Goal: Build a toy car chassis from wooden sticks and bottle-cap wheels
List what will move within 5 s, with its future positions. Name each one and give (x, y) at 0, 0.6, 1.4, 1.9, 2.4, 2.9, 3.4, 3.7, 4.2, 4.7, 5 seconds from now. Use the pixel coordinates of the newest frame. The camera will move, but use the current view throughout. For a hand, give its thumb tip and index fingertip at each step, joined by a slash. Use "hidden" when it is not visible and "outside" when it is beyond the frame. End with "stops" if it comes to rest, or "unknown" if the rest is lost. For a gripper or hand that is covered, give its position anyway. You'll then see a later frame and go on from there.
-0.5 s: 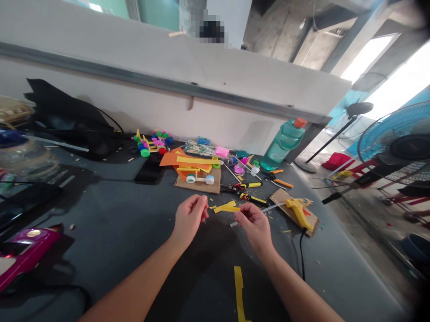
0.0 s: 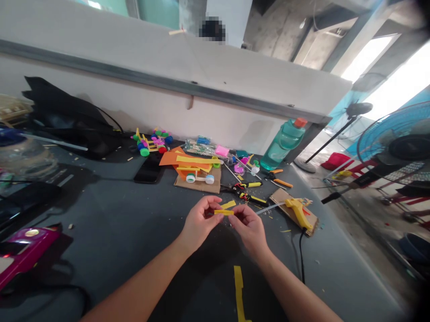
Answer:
left hand: (224, 215)/(221, 201) (223, 217)/(221, 200) (222, 214)/(222, 200) (225, 218)/(224, 208) (224, 216)/(225, 218) (224, 217)/(225, 217) (224, 218)/(224, 216) (224, 215)/(226, 210) (224, 216)/(226, 218) (224, 216)/(225, 219) (222, 215)/(226, 215)
right hand: (229, 216)/(232, 214) (232, 217)/(242, 200) (232, 218)/(232, 212) (233, 215)/(233, 215) (229, 217)/(229, 217) (230, 217)/(229, 218) (229, 218)/(228, 218) (230, 216)/(228, 218) (230, 216)/(227, 216) (230, 216)/(231, 217) (230, 216)/(231, 217)

